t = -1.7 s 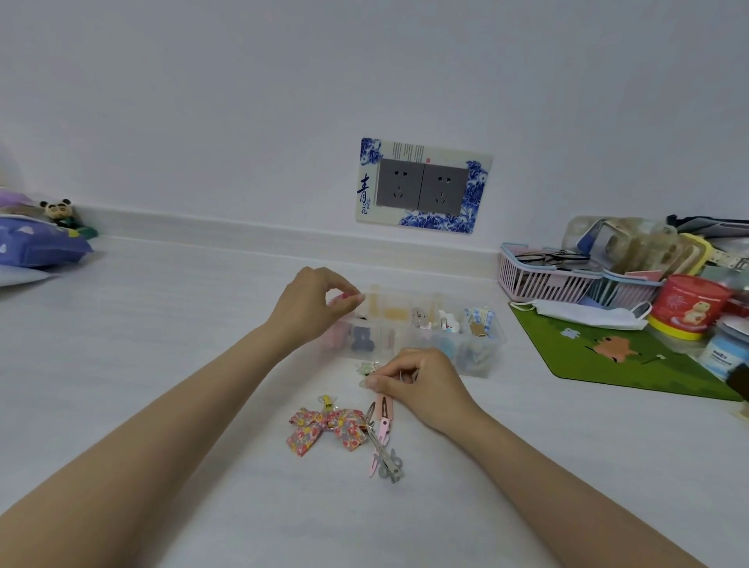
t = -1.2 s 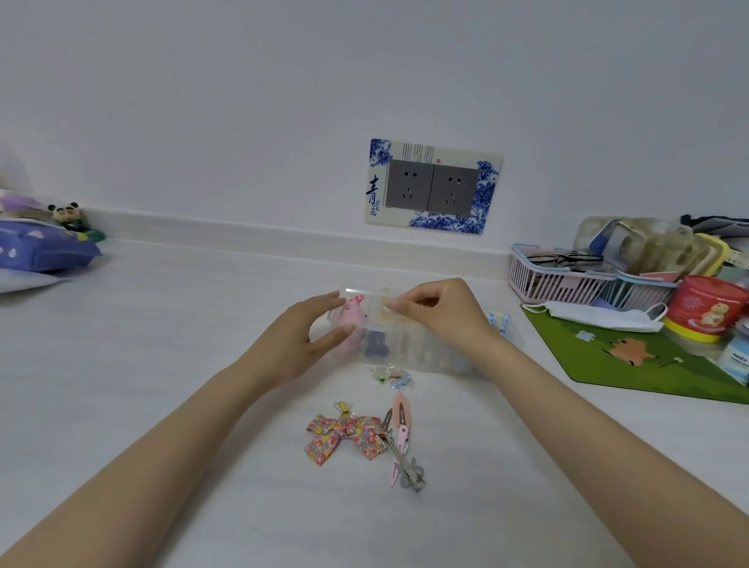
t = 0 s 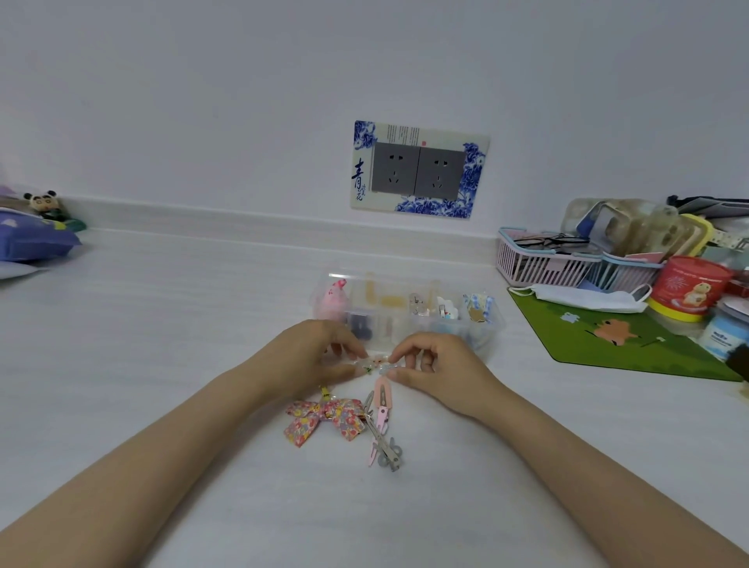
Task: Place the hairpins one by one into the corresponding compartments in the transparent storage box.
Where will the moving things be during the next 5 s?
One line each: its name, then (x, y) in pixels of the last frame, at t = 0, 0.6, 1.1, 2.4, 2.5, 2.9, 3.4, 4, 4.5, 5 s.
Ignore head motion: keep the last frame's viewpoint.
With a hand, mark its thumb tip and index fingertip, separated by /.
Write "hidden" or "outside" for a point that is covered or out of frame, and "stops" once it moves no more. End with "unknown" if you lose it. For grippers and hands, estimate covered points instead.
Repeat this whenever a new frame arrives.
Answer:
metal hair clip with gray ornament: (384, 446) (384, 446) (384, 446) (384, 446) (384, 446) (384, 446) (384, 446) (384, 446) (384, 446) (377, 465)
small pale green claw clip: (367, 367) (364, 366) (362, 303) hidden hidden hidden hidden hidden hidden hidden
small pale blue claw clip: (386, 369) (394, 371) (391, 367) (372, 298) hidden hidden hidden hidden hidden hidden
small brown and clear claw clip: (378, 361) (378, 361) (378, 361) (378, 361) (378, 361) (379, 361) (362, 349) (361, 293) hidden hidden
left hand: (364, 370)/(369, 356) (366, 375)/(357, 360) (365, 308)/(374, 298) (338, 300)/(340, 278) (360, 329)/(371, 322) (376, 368)/(384, 356) (364, 355)/(368, 348) (363, 298)/(359, 284) (361, 334)/(360, 300) (361, 449)/(376, 416)
right hand: (386, 371)/(388, 363) (391, 376)/(397, 370) (389, 376)/(399, 361) (374, 306)/(375, 299) (389, 332)/(390, 326) (391, 363)/(391, 357) (375, 413)/(379, 409) (371, 416)/(377, 412) (371, 422)/(374, 414) (388, 484)/(390, 451)

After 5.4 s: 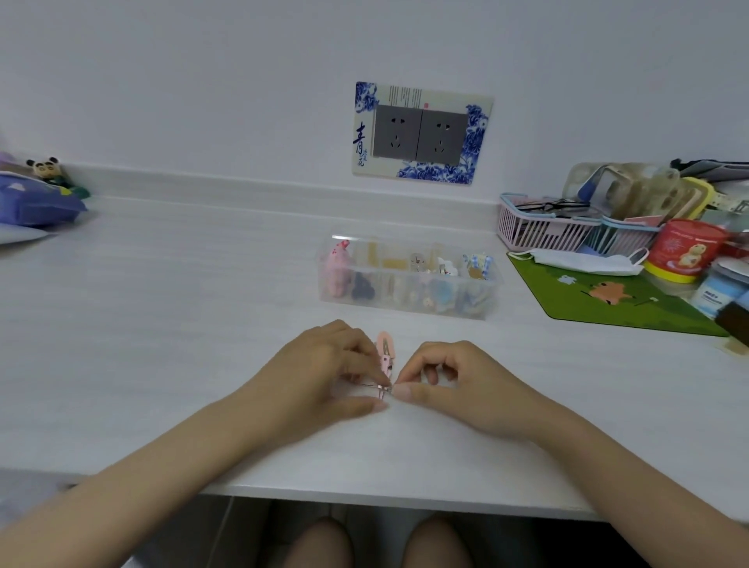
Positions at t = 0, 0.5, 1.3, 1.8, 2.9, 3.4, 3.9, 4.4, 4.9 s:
floral fabric bow hair clip: (333, 356) (333, 356) (333, 356) (333, 356) (371, 267) (403, 248) (403, 257) stops
metal hair clip with gray ornament: (383, 388) (415, 258) hidden hidden hidden hidden hidden hidden hidden
pink rabbit hair clip: (385, 374) (385, 374) (389, 355) (393, 313) (442, 255) hidden hidden hidden hidden
peach oval hair clip: (385, 347) (385, 347) (385, 347) (385, 347) (385, 347) (385, 347) (385, 347) (393, 341) (389, 321)
left hand: (388, 403)/(392, 387) (393, 320)/(396, 308) (387, 362)/(398, 356) (378, 321)/(375, 302) (390, 250)/(390, 233) (414, 223)/(403, 232) (411, 261)/(395, 276) (376, 329)/(375, 319) (371, 342)/(372, 331)
right hand: (392, 390)/(397, 392) (423, 242)/(420, 239) (404, 330)/(399, 330) (395, 310)/(395, 299) (443, 249)/(436, 250) (456, 254)/(451, 257) (449, 259)/(443, 260) (396, 350)/(385, 321) (381, 318)/(376, 324)

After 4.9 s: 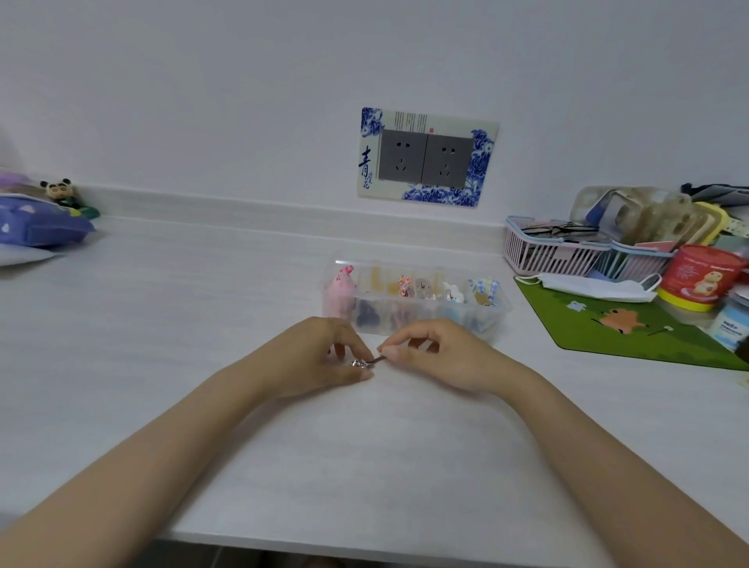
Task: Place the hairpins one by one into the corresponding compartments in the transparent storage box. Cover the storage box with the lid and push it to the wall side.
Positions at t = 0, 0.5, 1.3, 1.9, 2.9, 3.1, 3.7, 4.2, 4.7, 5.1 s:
peach oval hair clip: (391, 351) (388, 330) hidden hidden hidden hidden hidden hidden hidden hidden
silver ornate hair clip: (366, 363) (368, 366) (369, 362) (371, 320) hidden hidden hidden hidden hidden hidden
small yellow claw clip: (324, 370) (324, 370) (324, 370) (324, 370) (324, 371) (333, 366) (378, 258) hidden hidden hidden
left hand: (372, 373)/(374, 361) (388, 343)/(363, 347) (368, 370)/(363, 359) (359, 325)/(362, 329) (334, 383)/(334, 367) (343, 378)/(341, 359) (352, 316)/(349, 267) (354, 274)/(322, 246) (351, 245)/(358, 279) (357, 236)/(344, 231)
right hand: (383, 349)/(378, 354) (390, 317)/(382, 336) (465, 265)/(456, 260) (385, 324)/(381, 325) (358, 324)/(354, 317) (341, 354)/(344, 354) (373, 261)/(377, 260) (464, 240)/(480, 225) (475, 264)/(462, 277) (479, 251)/(485, 250)

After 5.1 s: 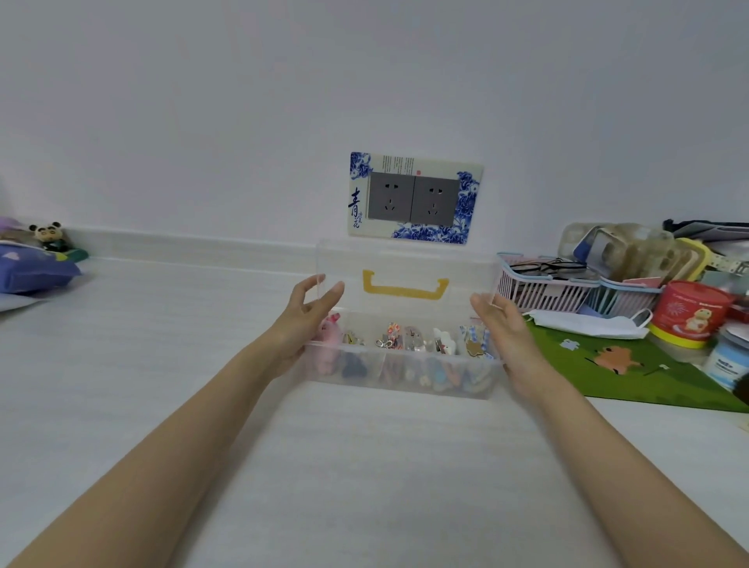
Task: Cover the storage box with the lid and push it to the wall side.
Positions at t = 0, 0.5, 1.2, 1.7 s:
transparent storage box with yellow-handled lid: (404, 354) (400, 355) (399, 354) (439, 291)
left hand: (344, 284)/(332, 275) (350, 319)/(337, 316) (380, 405)/(368, 321) (435, 319)/(418, 269)
right hand: (466, 296)/(474, 292) (451, 327)/(457, 320) (427, 400)/(430, 337) (459, 319)/(464, 277)

